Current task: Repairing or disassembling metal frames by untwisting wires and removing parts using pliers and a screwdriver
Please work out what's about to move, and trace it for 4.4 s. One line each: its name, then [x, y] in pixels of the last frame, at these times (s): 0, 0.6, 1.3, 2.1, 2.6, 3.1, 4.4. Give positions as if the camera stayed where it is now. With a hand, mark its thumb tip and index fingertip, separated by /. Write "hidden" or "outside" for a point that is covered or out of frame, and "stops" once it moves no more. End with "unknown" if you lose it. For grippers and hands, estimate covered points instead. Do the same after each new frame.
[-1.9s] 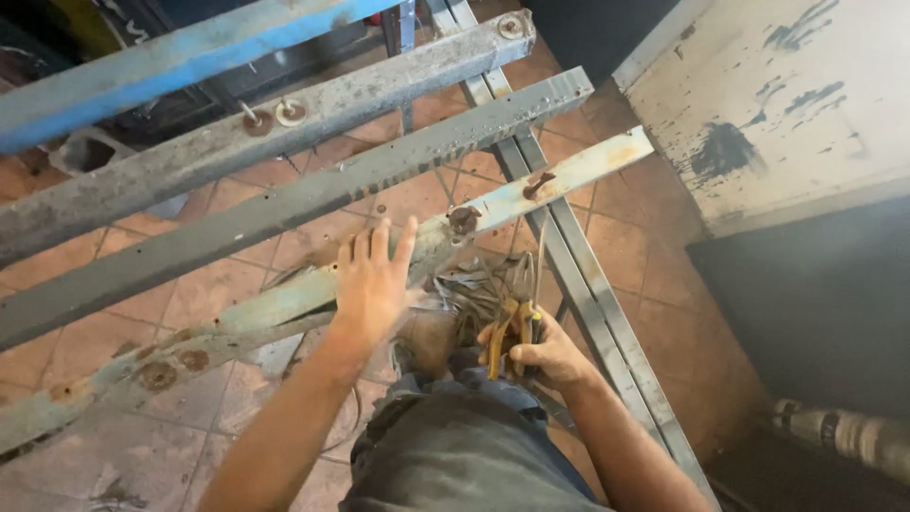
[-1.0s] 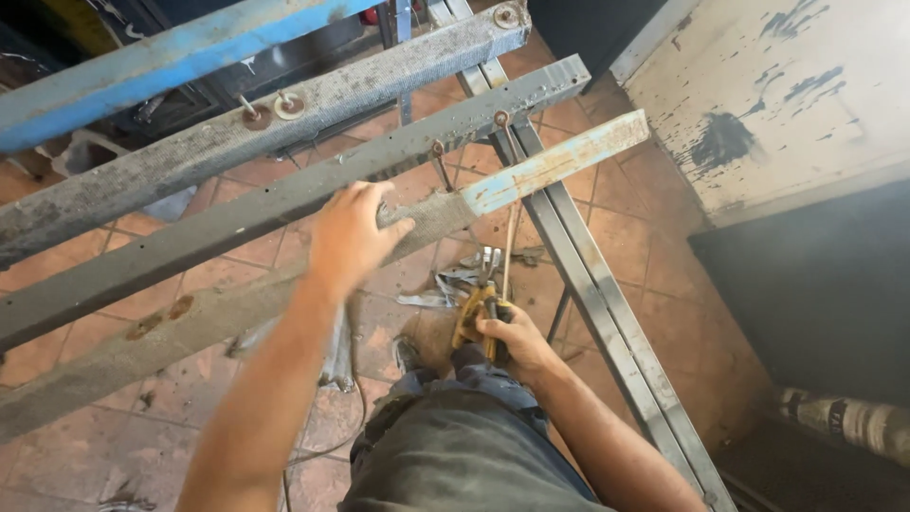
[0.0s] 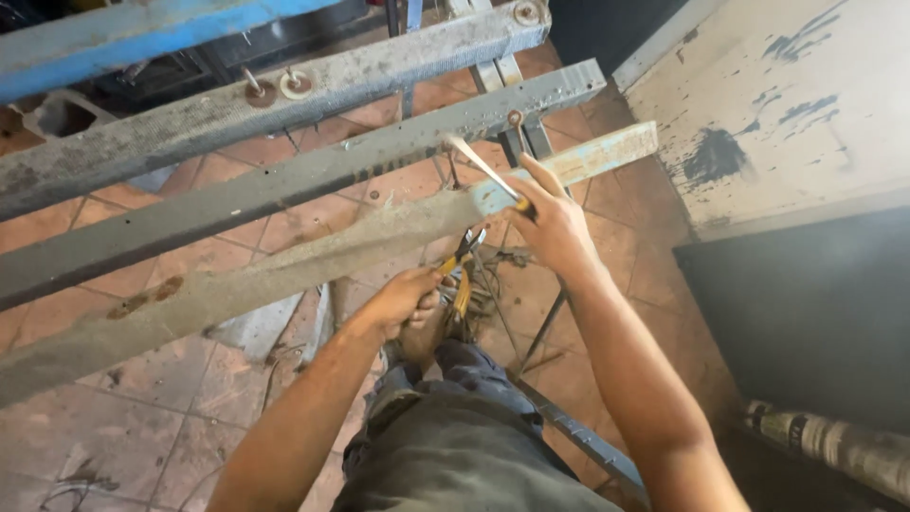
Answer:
yellow-handled pliers: [458, 265] [470, 285] [472, 269] [479, 270] [473, 277] [479, 275] [454, 279]
black and yellow screwdriver: [498, 182] [496, 189] [513, 263] [503, 285] [501, 291] [521, 282] [511, 302]
rusty pale blue metal bar: [341, 253] [344, 263] [368, 261] stops
frayed grey fabric strip: [242, 289] [241, 309] [267, 306] [267, 306] [267, 306] [267, 306] hidden
rusty metal pin with washers: [452, 168] [462, 189] [472, 214] stops
left hand: [439, 275]/[448, 278] [449, 276]/[460, 291] [464, 272]/[472, 287] [490, 283]/[471, 263] [481, 280]/[474, 254] [492, 270]/[494, 258] [455, 265]/[463, 270]
right hand: [501, 215]/[504, 180] [499, 224]/[505, 190] [502, 299]/[519, 276] [496, 313]/[509, 290] [493, 319]/[501, 311] [512, 306]/[516, 295] [508, 341]/[517, 318]

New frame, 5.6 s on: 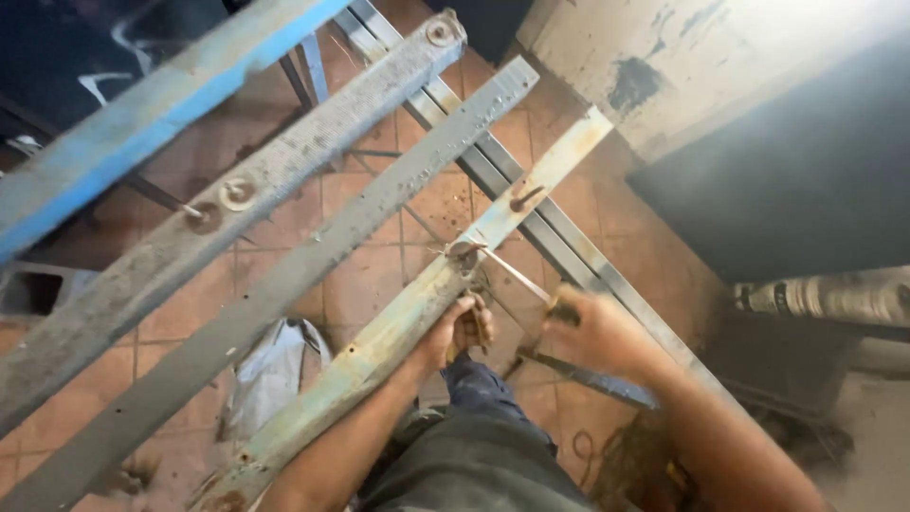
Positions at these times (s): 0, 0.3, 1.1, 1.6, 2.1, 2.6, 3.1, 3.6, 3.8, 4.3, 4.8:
yellow-handled pliers: [469, 321] [465, 320] [466, 328] [464, 328] [462, 328] [460, 330] [459, 331] stops
black and yellow screwdriver: [536, 290] [547, 187] [561, 279] [436, 274] [543, 221] [447, 199] [480, 128] hidden hidden hidden hidden
right hand: [543, 331]/[555, 320] [566, 150]/[587, 137] [647, 276]/[648, 263] [292, 300]/[291, 296] [610, 144]/[612, 138] [395, 85]/[370, 55] [410, 216]/[411, 158] [474, 233]/[489, 224] [465, 265]/[490, 263] [479, 266]/[487, 265] [482, 261]/[478, 252]

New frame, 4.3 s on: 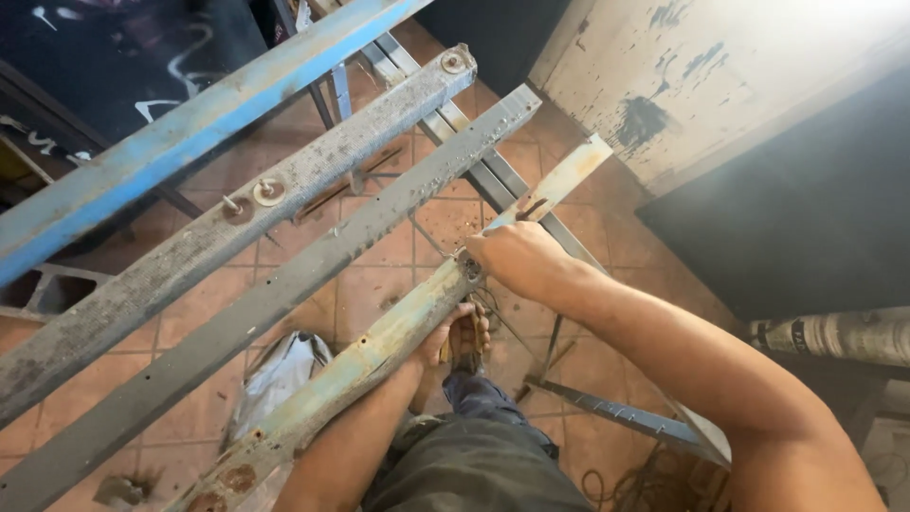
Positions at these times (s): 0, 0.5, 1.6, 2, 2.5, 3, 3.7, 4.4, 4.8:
yellow-handled pliers: [465, 334] [463, 334] [480, 311] [372, 205] [360, 232] stops
left hand: [473, 304]/[484, 311] [471, 302]/[485, 308] [486, 332]/[466, 316] [374, 237]/[343, 204] [499, 249]/[476, 251] [494, 245]/[501, 240] [495, 239]/[482, 235] [497, 255]/[471, 247] [485, 253]/[482, 250]
right hand: [482, 258]/[489, 259] [484, 252]/[481, 245] [453, 275]/[437, 283] [453, 265]/[440, 263] [456, 260]/[439, 261] [453, 262]/[446, 257] [452, 262]/[440, 257] [472, 252]/[458, 255] [463, 272]/[463, 265]

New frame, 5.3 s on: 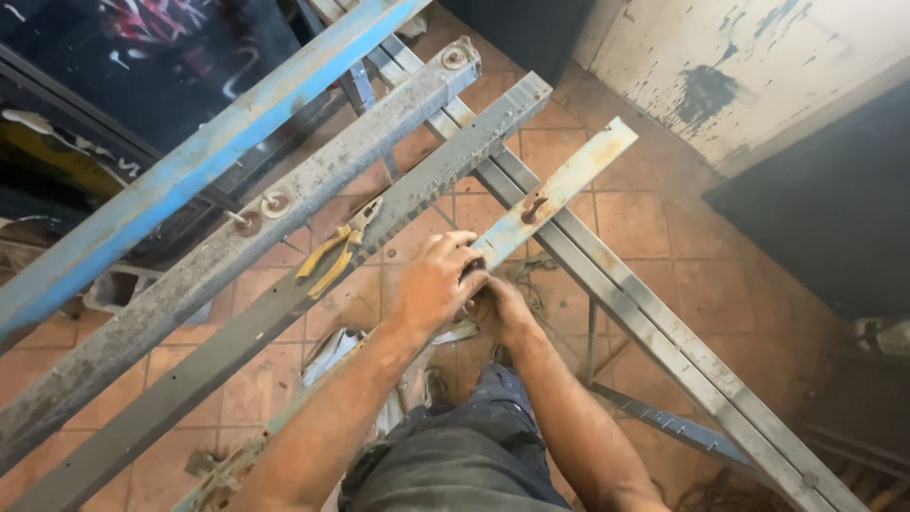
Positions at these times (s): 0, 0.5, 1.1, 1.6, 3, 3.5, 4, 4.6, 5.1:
frayed grey fabric strip: [381, 369] [381, 369] [381, 369] [349, 424] [252, 487] stops
rusty metal pin with washers: [473, 269] [472, 269] [470, 270] hidden hidden [471, 316] [396, 401] outside outside
left hand: [484, 271]/[478, 254] [500, 192]/[498, 208] [451, 257]/[449, 271] [481, 345]/[478, 350] [466, 315]/[454, 302] [478, 334]/[465, 327] [365, 393]/[382, 409] outside outside
right hand: [481, 274]/[474, 275] [496, 267]/[484, 284] [479, 267]/[466, 284] [477, 262]/[460, 276] [453, 292]/[447, 262] [483, 303]/[482, 317] [459, 405]/[443, 392] outside/[353, 502] outside

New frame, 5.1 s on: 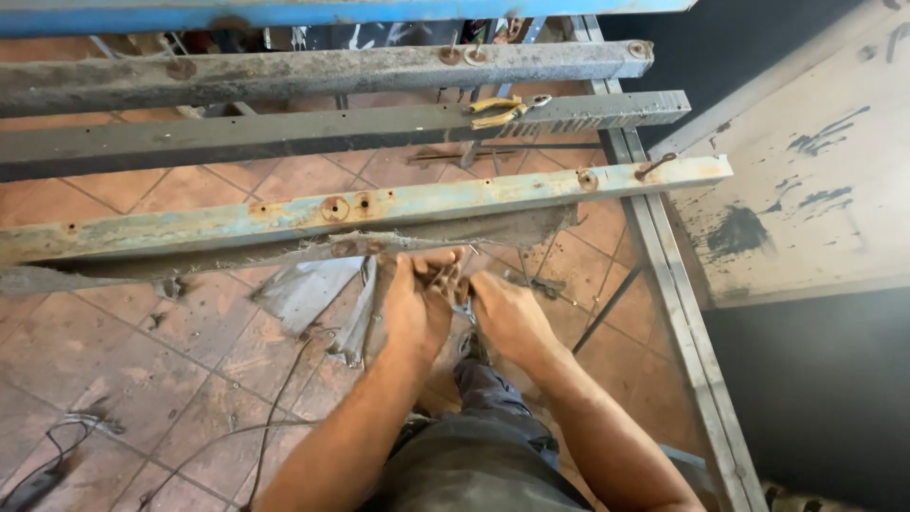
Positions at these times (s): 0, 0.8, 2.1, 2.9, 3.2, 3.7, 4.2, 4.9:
rusty metal pin with washers: [455, 284] [467, 325] [468, 329] [487, 332] [491, 336] [496, 336] [499, 340] [504, 340]
left hand: [400, 254]/[422, 275] [479, 344]/[479, 294] [465, 339]/[457, 317] [477, 342]/[472, 332] [479, 347]/[473, 336] [483, 346]/[480, 335] [488, 347]/[487, 336] [494, 346]/[490, 336]
right hand: [474, 302]/[469, 295] [469, 325]/[487, 329] [496, 333]/[497, 319] [506, 327]/[507, 328] [511, 333]/[514, 337] [517, 338]/[524, 346] [517, 370]/[518, 340] [518, 351]/[522, 337]

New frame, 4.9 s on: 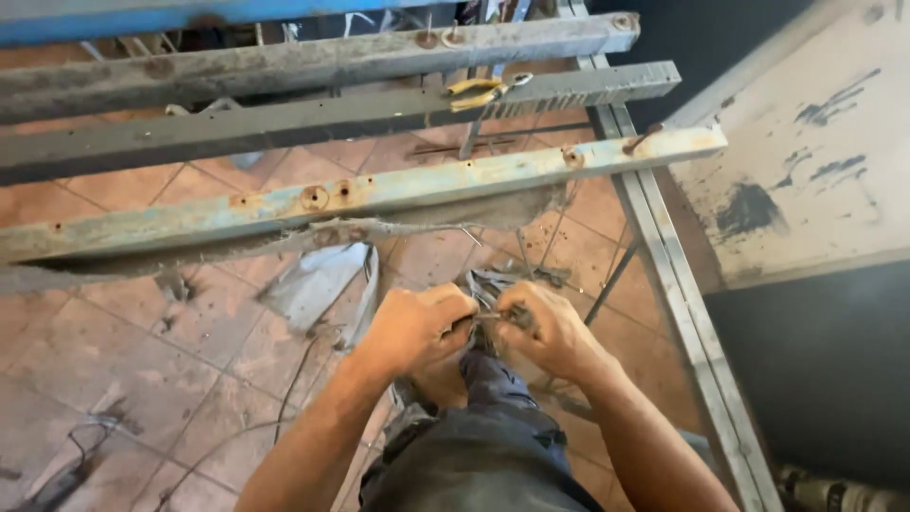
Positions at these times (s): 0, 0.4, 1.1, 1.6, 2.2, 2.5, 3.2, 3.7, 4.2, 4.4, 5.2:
black and yellow screwdriver: [468, 235] [468, 235] [468, 235] [468, 235] [468, 235] [468, 235] [468, 235] [468, 235] [468, 235] [465, 225] [350, 292]
rusty metal pin with washers: [485, 316] [492, 301] [519, 233] [443, 285] [355, 412] [272, 429] [223, 383] hidden hidden hidden hidden
left hand: [474, 322]/[469, 312] [489, 307]/[479, 299] [525, 238]/[512, 236] [448, 300]/[440, 296] [340, 402]/[342, 397] [289, 423]/[280, 425] [337, 328]/[342, 322] [346, 294]/[350, 292] [370, 294]/[374, 294] [371, 299]/[374, 298] [352, 311]/[346, 304]
right hand: [497, 325]/[503, 311] [511, 288]/[521, 302] [542, 220]/[547, 228] [451, 271]/[468, 275] [341, 413]/[346, 398] [346, 408]/[352, 398] [383, 324]/[383, 323] [395, 253]/[395, 253] [477, 227]/[478, 221] [473, 236]/[478, 226] [364, 290]/[359, 286]

